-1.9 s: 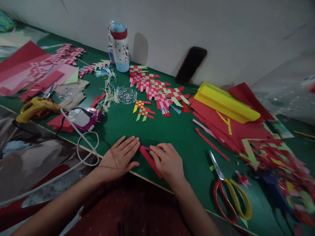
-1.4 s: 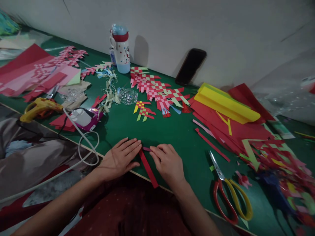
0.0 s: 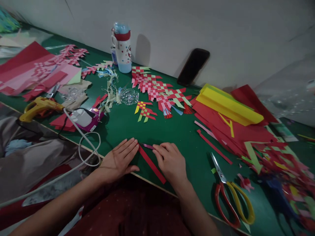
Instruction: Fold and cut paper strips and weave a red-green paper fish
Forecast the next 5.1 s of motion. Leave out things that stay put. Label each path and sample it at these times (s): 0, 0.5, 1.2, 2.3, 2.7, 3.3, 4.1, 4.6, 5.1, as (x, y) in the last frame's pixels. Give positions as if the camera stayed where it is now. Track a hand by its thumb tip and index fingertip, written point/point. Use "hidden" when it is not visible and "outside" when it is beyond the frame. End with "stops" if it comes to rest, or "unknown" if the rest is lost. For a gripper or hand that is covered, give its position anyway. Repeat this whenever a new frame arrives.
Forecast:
purple craft knife: (149, 147) (154, 149) (156, 163) (150, 162) (148, 154) (145, 152) (158, 144) (161, 144) (161, 144)
red paper strip: (152, 165) (147, 169) (148, 178) (148, 180) (149, 179) (149, 177) (146, 179) (144, 161) (150, 166)
red paper strip: hidden hidden hidden (141, 176) (146, 182) (147, 180) (144, 182) (148, 175) (167, 163)
left hand: (139, 167)/(141, 146) (135, 154)/(140, 146) (139, 155)/(141, 154) (136, 151)/(140, 152) (136, 155)/(140, 151) (132, 162)/(140, 156) (133, 159)/(141, 151) (135, 152)/(138, 154) (142, 140)/(149, 133)
right hand: (154, 149)/(151, 146) (160, 152)/(158, 147) (164, 166)/(161, 161) (158, 164)/(155, 160) (154, 158)/(152, 154) (152, 156)/(150, 151) (164, 149)/(161, 143) (143, 167)/(149, 149) (170, 150)/(165, 147)

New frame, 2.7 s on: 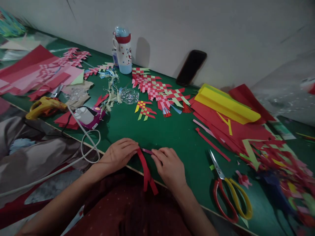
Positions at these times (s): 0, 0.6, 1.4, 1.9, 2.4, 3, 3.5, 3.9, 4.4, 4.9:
purple craft knife: (148, 151) (145, 149) (158, 142) (160, 141) stops
red paper strip: (149, 174) (149, 173) (146, 174) (145, 158) (150, 163) (155, 167) (181, 146) (207, 136) (201, 145) (188, 140)
red paper strip: (146, 177) (147, 176) (144, 178) (148, 171) (167, 159) (210, 162) (227, 138) (220, 149) (214, 151) (206, 144)
left hand: (136, 151)/(140, 148) (132, 159)/(140, 152) (134, 155)/(141, 148) (135, 149)/(138, 151) (142, 137)/(149, 131) (143, 158)/(142, 159) (185, 148)/(182, 148) (213, 139)/(209, 135) (216, 153)/(209, 141) (196, 132)/(195, 132)
right hand: (154, 154)/(152, 151) (152, 153)/(150, 148) (164, 146)/(161, 141) (143, 163)/(149, 146) (169, 146)/(164, 144) (210, 153)/(200, 148) (228, 144)/(233, 147) (222, 136)/(213, 138) (215, 135)/(209, 142) (209, 132)/(206, 131)

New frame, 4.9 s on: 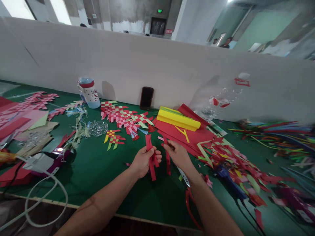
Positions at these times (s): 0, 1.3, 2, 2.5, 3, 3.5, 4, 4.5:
red paper strip: (151, 157) (151, 160) (149, 160) (151, 163) (150, 161) (151, 161) (149, 161) (159, 149)
red paper strip: (167, 156) (164, 153) (162, 155) (154, 164) (153, 161) (153, 161) (152, 161) (162, 151)
thin red paper strip: (177, 155) (177, 155) (177, 155) (177, 155) (170, 155) (167, 145) (172, 142) hidden
pink paper strip: (161, 138) (161, 138) (161, 138) (161, 138) (161, 138) (168, 141) (175, 141) (183, 142)
left hand: (156, 148)/(155, 148) (158, 151)/(158, 147) (151, 149)/(152, 146) (155, 153)/(155, 148) (153, 151)/(154, 145) (153, 151)/(153, 145) (153, 151)/(153, 145) (166, 140)/(167, 136)
right hand: (165, 145)/(166, 144) (159, 163)/(160, 169) (171, 167)/(170, 168) (164, 170)/(163, 169) (180, 157)/(178, 158) (178, 149)/(176, 149) (178, 151)/(177, 148) (184, 150)/(182, 148)

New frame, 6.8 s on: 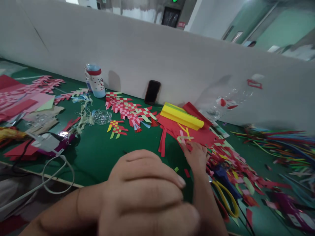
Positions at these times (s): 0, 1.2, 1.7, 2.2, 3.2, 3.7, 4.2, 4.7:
light green paper strip with slanted ends: hidden hidden hidden hidden (187, 163) (164, 185) (166, 172) (165, 170)
left hand: (151, 202)/(167, 202) (147, 151)/(155, 157) (146, 150)/(153, 155) (148, 152)/(155, 157) (182, 168)/(184, 151) (191, 183)/(179, 189) (177, 160)/(173, 172) (174, 161)/(173, 164)
right hand: (184, 143)/(186, 143) (188, 123)/(190, 118) (201, 117)/(206, 113) (229, 141)/(232, 140) (199, 169)/(198, 170) (191, 184)/(189, 184) (240, 157)/(242, 155) (240, 160)/(243, 158)

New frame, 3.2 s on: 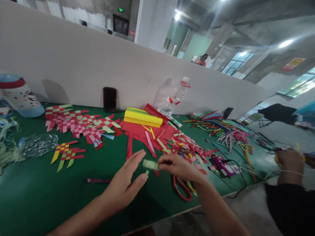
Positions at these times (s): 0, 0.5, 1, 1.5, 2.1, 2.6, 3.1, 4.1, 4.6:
light green paper strip with slanted ends: (151, 165) (130, 201) (130, 185) (130, 182) (125, 187) (131, 185) (124, 181) (92, 187) (80, 194)
long light green paper strip: hidden hidden hidden hidden (193, 144) (157, 188) (108, 224) (83, 232) (72, 226)
folded light green paper strip: hidden hidden hidden hidden hidden hidden (150, 173) (132, 140) (126, 155)
left hand: (143, 175)/(144, 155) (154, 186)/(147, 196) (139, 168)/(139, 180) (137, 169)/(139, 172) (133, 171)/(136, 172) (140, 166)/(142, 167) (137, 181)/(140, 185) (94, 182)/(104, 184) (86, 185)/(95, 181)
right hand: (161, 167)/(160, 168) (155, 186)/(154, 186) (189, 140)/(191, 138) (191, 143)/(192, 140) (188, 138)/(191, 148) (148, 172)/(161, 180) (151, 158)/(157, 166) (121, 157)/(120, 147) (127, 156)/(124, 147)

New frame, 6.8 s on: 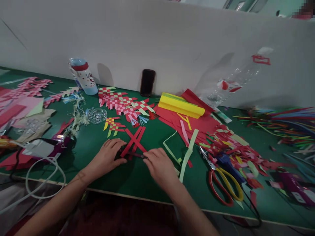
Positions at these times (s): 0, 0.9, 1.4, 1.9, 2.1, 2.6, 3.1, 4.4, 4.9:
purple craft knife: (137, 155) (210, 153) hidden hidden hidden hidden hidden hidden hidden
light green paper strip with slanted ends: (168, 146) (168, 146) (168, 146) (155, 150) (148, 143) (145, 159) (143, 161) (144, 152) (162, 149)
long light green paper strip: (189, 153) (189, 153) (189, 153) (189, 153) (189, 153) (194, 153) (167, 160) (155, 162) (165, 165)
folded light green paper strip: (170, 164) (170, 164) (170, 164) (170, 164) (170, 164) (170, 164) hidden (168, 164) (189, 157)
left hand: (126, 158)/(127, 144) (137, 161)/(144, 151) (135, 171)/(141, 158) (155, 155)/(152, 143) (154, 148)/(155, 145) (149, 144)/(154, 146) (148, 140)/(156, 144) (151, 138)/(154, 135) (167, 134)/(168, 132)
right hand: (148, 157)/(145, 155) (210, 158)/(210, 159) (188, 151)/(187, 150) (156, 162)/(152, 163) (165, 164)/(163, 162) (194, 150)/(194, 146) (165, 150)/(161, 152) (172, 163)/(174, 165) (188, 150)/(186, 154)

